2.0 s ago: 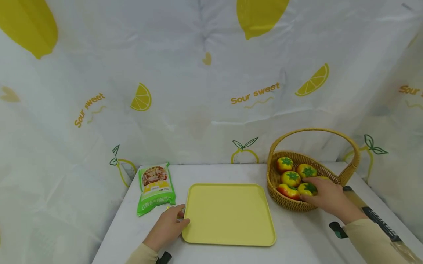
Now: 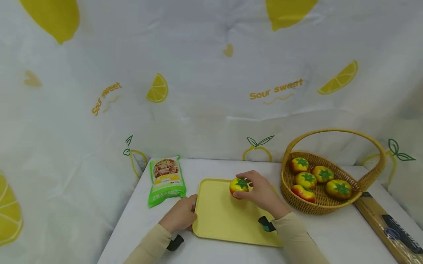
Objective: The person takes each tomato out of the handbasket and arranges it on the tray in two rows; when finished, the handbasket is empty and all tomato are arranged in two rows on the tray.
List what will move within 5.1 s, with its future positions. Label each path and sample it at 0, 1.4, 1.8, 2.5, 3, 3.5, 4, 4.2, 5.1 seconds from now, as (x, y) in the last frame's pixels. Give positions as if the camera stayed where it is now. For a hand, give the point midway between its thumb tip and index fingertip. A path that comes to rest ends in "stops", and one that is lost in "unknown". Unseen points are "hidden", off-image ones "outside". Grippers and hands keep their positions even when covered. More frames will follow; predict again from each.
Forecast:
yellow-red tomato: (239, 188) (215, 192) stops
yellow-red tomato: (303, 194) (303, 194) (303, 192) (301, 191) (303, 191) (306, 188) (295, 178) (275, 183) (240, 192)
right hand: (240, 186) (222, 187) (279, 181) (308, 191) (309, 195) (311, 188) (299, 179) (280, 182) (243, 193)

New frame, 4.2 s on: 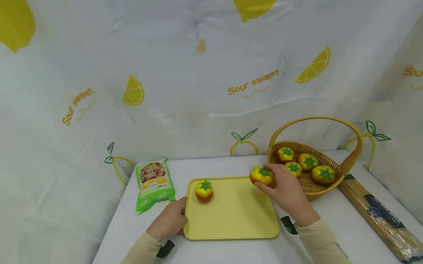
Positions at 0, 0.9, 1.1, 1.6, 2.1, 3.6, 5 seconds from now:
yellow-red tomato: (262, 177) (229, 189) stops
yellow-red tomato: (323, 175) (323, 175) (323, 175) (323, 175) (323, 175) (320, 173) (288, 171)
right hand: (266, 176) (232, 189) (231, 189) (230, 189) (233, 187) (327, 174) (292, 172)

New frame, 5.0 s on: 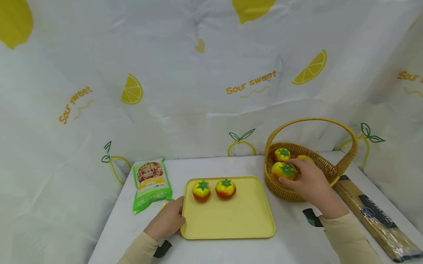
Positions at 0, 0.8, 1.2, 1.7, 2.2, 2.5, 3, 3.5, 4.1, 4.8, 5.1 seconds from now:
yellow-red tomato: (284, 172) (250, 186) stops
yellow-red tomato: (288, 171) (288, 171) (288, 171) (288, 171) (288, 171) (288, 171) (288, 171) (288, 170) (287, 169) (282, 169) (262, 172)
right hand: (288, 173) (256, 186) (255, 187) (254, 188) (254, 188) (254, 186) (281, 171) (293, 170) (293, 169) (285, 168) (267, 172)

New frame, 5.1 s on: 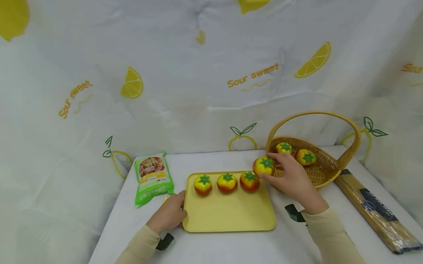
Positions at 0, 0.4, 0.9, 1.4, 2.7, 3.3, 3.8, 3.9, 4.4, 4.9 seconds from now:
yellow-red tomato: (264, 167) (234, 183) (210, 202) (205, 208) (202, 212) stops
right hand: (268, 166) (238, 183) (213, 203) (207, 208) (204, 213) (205, 211) (206, 209) (209, 207) (269, 176) (309, 161)

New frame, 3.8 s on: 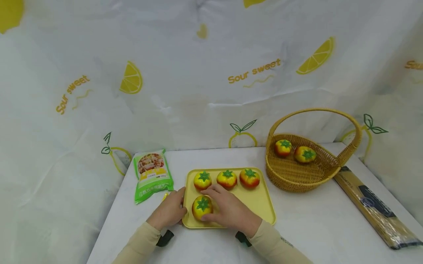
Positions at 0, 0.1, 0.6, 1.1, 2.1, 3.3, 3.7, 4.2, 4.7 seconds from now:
yellow-red tomato: (305, 154) (305, 154) (305, 154) (305, 154) (303, 155) (278, 165) (251, 179) (236, 194) (231, 202)
right hand: (206, 206) (209, 204) (270, 173) (309, 158) (309, 156) (285, 165) (256, 180) (239, 196) (235, 203)

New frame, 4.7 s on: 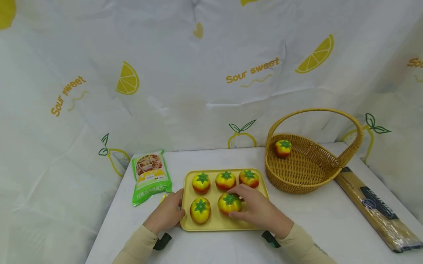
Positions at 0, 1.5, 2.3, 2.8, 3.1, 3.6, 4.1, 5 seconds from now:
right hand: (233, 205) (232, 208) (235, 202) (273, 169) (291, 150) (291, 146) (287, 146) (288, 152)

